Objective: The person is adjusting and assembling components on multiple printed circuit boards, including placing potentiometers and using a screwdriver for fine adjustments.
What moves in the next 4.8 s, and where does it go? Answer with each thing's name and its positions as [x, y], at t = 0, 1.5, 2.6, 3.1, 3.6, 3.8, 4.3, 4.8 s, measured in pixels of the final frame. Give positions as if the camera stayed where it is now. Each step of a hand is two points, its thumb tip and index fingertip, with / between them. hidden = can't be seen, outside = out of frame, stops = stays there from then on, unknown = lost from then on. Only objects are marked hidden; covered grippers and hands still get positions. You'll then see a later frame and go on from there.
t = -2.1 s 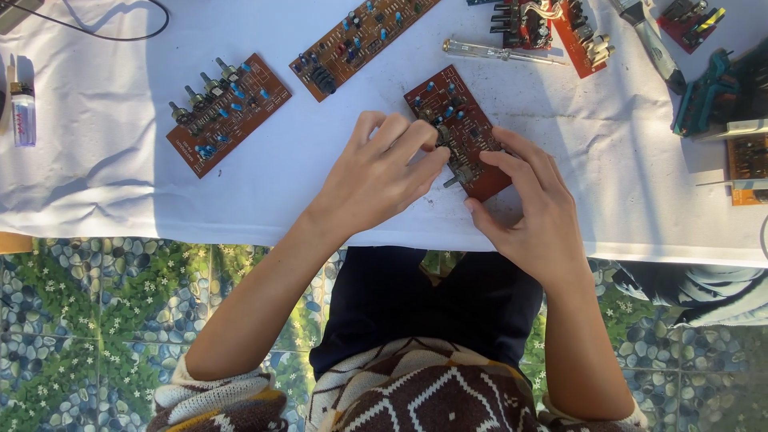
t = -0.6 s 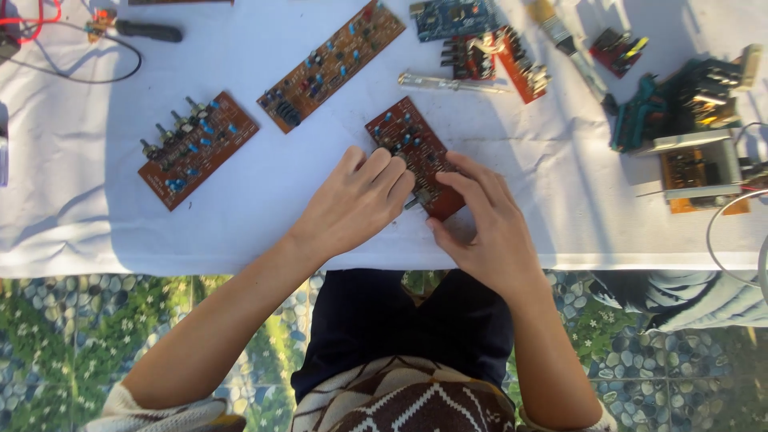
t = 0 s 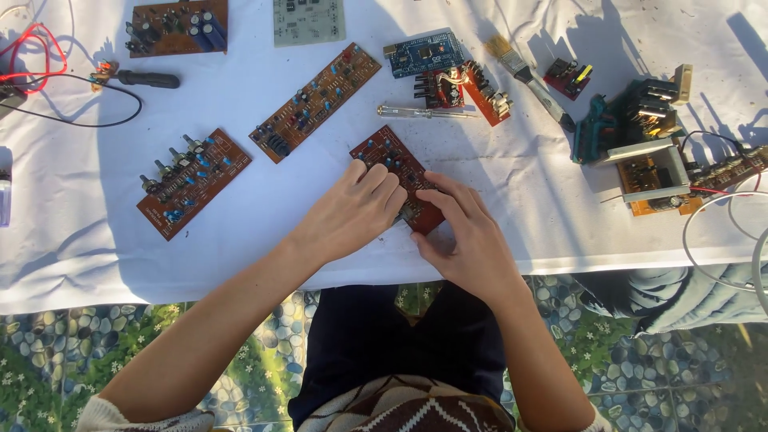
left hand: [382, 193]/[379, 202] [383, 193]/[380, 204] [381, 195]/[376, 211] [380, 195]/[374, 210] [381, 199]/[371, 211] [385, 205]/[373, 210] [387, 206]/[374, 222] [388, 209]/[382, 215]

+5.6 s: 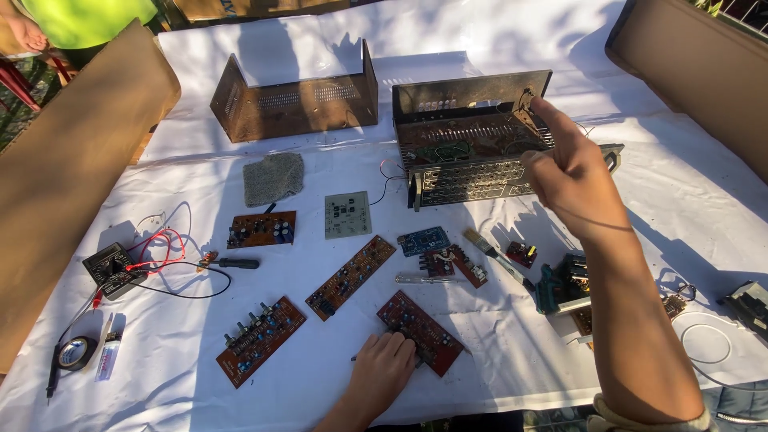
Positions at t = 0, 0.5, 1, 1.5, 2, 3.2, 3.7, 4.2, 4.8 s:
right hand: [525, 163]/[521, 108] [426, 336]/[422, 338] [419, 342]/[422, 347] [419, 344]/[424, 350] [419, 341]/[423, 352] [423, 342]/[423, 353] [558, 429]/[567, 407] [706, 425]/[699, 427] [516, 75]/[499, 38]

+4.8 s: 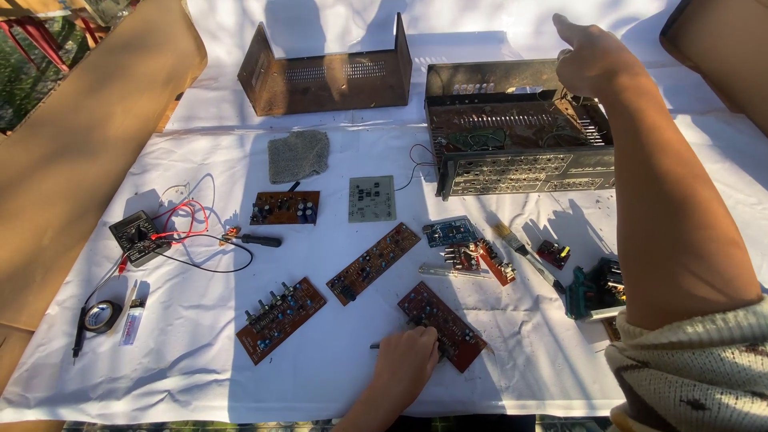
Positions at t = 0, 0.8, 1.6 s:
right hand: [575, 60]/[559, 16] [587, 71]/[561, 32] [478, 294]/[465, 279]

